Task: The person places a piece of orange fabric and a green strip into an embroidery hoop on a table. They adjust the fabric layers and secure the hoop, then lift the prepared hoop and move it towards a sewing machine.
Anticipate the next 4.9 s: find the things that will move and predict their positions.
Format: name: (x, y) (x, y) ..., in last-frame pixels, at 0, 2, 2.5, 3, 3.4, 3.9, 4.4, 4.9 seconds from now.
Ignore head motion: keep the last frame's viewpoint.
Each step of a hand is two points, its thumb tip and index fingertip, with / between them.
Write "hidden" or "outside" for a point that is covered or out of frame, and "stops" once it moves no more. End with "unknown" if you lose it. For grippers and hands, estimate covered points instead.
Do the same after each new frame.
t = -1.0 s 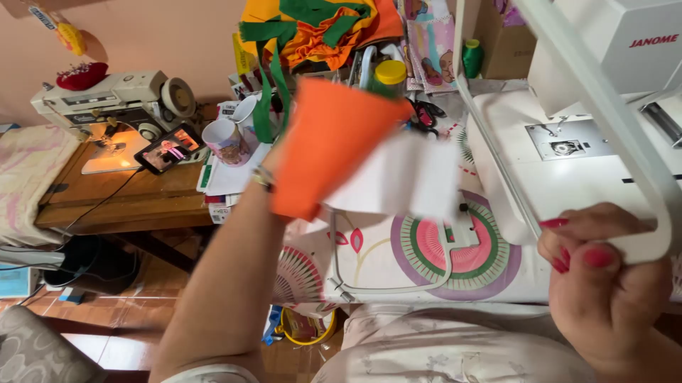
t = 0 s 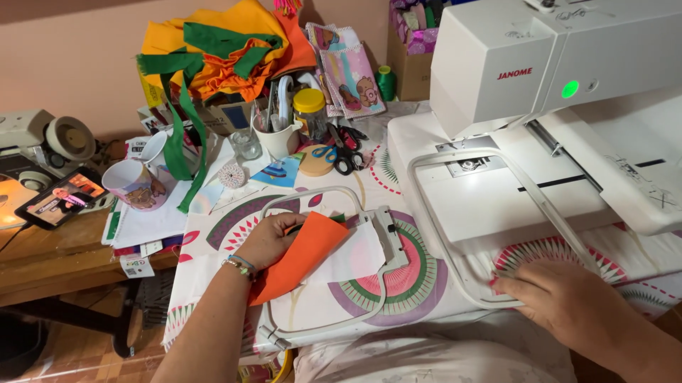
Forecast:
orange fabric with green strip: (302, 253) (292, 250) (286, 249) (285, 247) (287, 248) (289, 251) (291, 238) (253, 230)
white stabilizer sheet: (346, 255) (338, 255) (331, 251) (330, 250) (327, 250) (326, 254) (322, 241) (298, 247)
inner embroidery hoop frame: (499, 226) (485, 170) stops
left hand: (301, 232)/(318, 221) (293, 235)/(299, 225) (289, 232)/(296, 221) (285, 230)/(294, 220) (284, 231)/(296, 222) (291, 232)/(293, 226) (291, 219)/(293, 214) (230, 210)/(236, 201)
right hand: (515, 304)/(496, 286) (619, 329)/(584, 309) unknown

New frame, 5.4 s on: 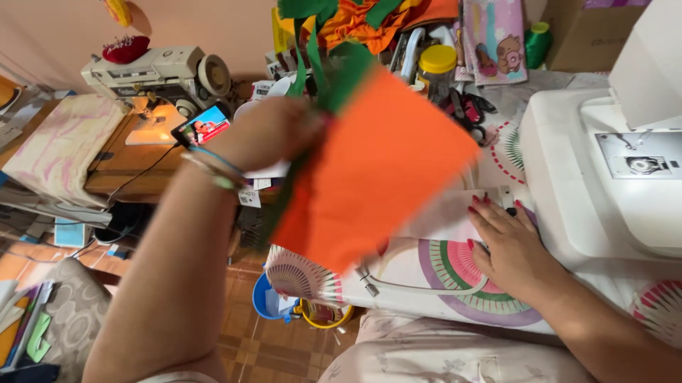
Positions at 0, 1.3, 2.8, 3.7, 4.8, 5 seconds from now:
orange fabric with green strip: (368, 165) (419, 241) (422, 211) (412, 207) (420, 211) (420, 211)
white stabilizer sheet: (437, 218) hidden (309, 207) stops
left hand: (313, 117)/(308, 131) (449, 186)/(439, 185) (465, 174)/(447, 158) (467, 233)/(471, 194) (390, 221)/(377, 182) (385, 222)/(373, 184)

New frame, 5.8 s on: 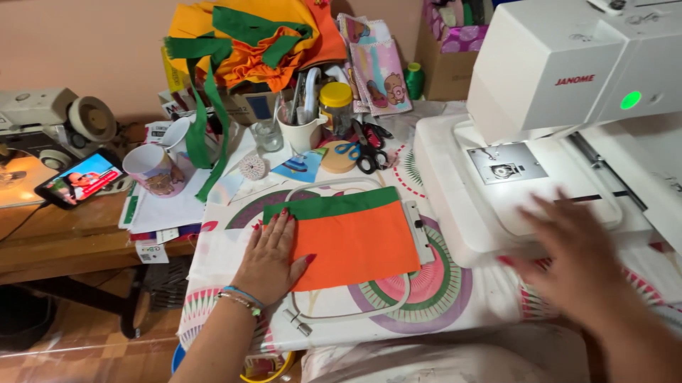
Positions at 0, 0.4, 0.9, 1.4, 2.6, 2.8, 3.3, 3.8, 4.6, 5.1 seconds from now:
inner embroidery hoop frame: (535, 179) (537, 224) (431, 252) (343, 247) (346, 244) stops
left hand: (310, 258)/(293, 219) (310, 257)/(293, 219) (312, 257)/(294, 219) (311, 256)/(292, 218) (308, 253)/(291, 221) (287, 234)/(290, 219) (292, 220)/(289, 206) (294, 225)/(291, 205) (309, 260)/(292, 229) (318, 257)/(301, 225)
right hand: (508, 260)/(514, 218) (544, 307)/(532, 283) (459, 353)/(441, 336) (349, 311)/(330, 300) (391, 235)/(379, 215) stops

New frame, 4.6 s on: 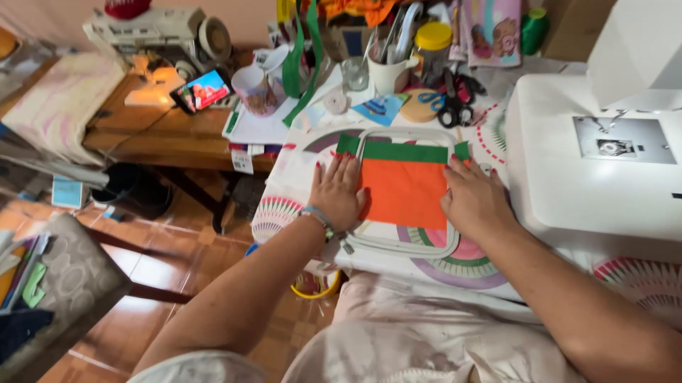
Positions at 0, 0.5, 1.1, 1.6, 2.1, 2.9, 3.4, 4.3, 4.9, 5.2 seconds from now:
left hand: (363, 193)/(355, 162) (372, 191)/(363, 160) (328, 170)/(315, 146) (329, 183)/(324, 157) (337, 189)/(322, 161) (329, 187)/(323, 157) (341, 182)/(345, 160) (340, 190)/(347, 163) stops
right hand: (450, 193)/(446, 170) (451, 194)/(447, 170) (460, 192)/(455, 164) (452, 203)/(461, 172) (451, 160)/(469, 148) (422, 194)/(430, 183) (380, 253)/(384, 234) (353, 238)/(382, 237) (352, 244)/(381, 234) (356, 246)/(374, 231)

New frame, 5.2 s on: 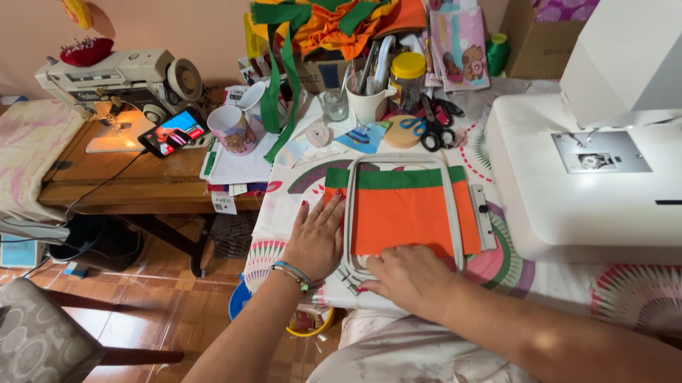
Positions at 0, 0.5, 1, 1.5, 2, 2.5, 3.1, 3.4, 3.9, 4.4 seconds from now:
left hand: (341, 230)/(345, 201) (340, 230)/(345, 200) (340, 229)/(344, 198) (339, 228)/(343, 197) (341, 228)/(344, 198) (357, 241)/(353, 199) (357, 245)/(353, 207) stops
right hand: (363, 286)/(379, 267) (449, 192)/(454, 170) (449, 180)/(467, 179) (458, 176)/(469, 175) (459, 177)/(471, 174) (456, 178)/(467, 178) (455, 181)/(467, 181) (463, 179)/(463, 159) (446, 202)/(440, 184) (444, 205)/(438, 188)

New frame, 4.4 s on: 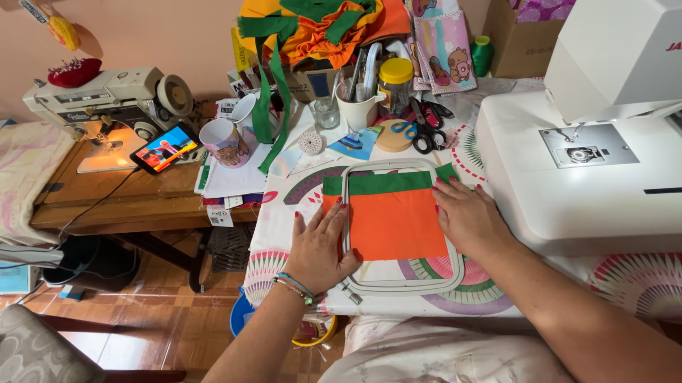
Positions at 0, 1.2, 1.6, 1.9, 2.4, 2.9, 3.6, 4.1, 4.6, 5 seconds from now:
left hand: (353, 256)/(346, 208) (351, 181)/(352, 166) (349, 179)/(351, 164) (348, 179)/(351, 164) (350, 180)/(355, 163) (345, 185)/(352, 163) (347, 181)/(351, 164) (351, 184)/(350, 166) (351, 187)/(349, 166) (345, 181)/(340, 159)
right hand: (440, 209)/(433, 192) (440, 208)/(433, 192) (447, 202)/(438, 182) (448, 200)/(445, 175) (438, 208)/(438, 184) (438, 211)/(438, 185) (419, 197)/(416, 171) (362, 178)/(349, 161) (362, 180)/(350, 164) (398, 173)/(380, 153)

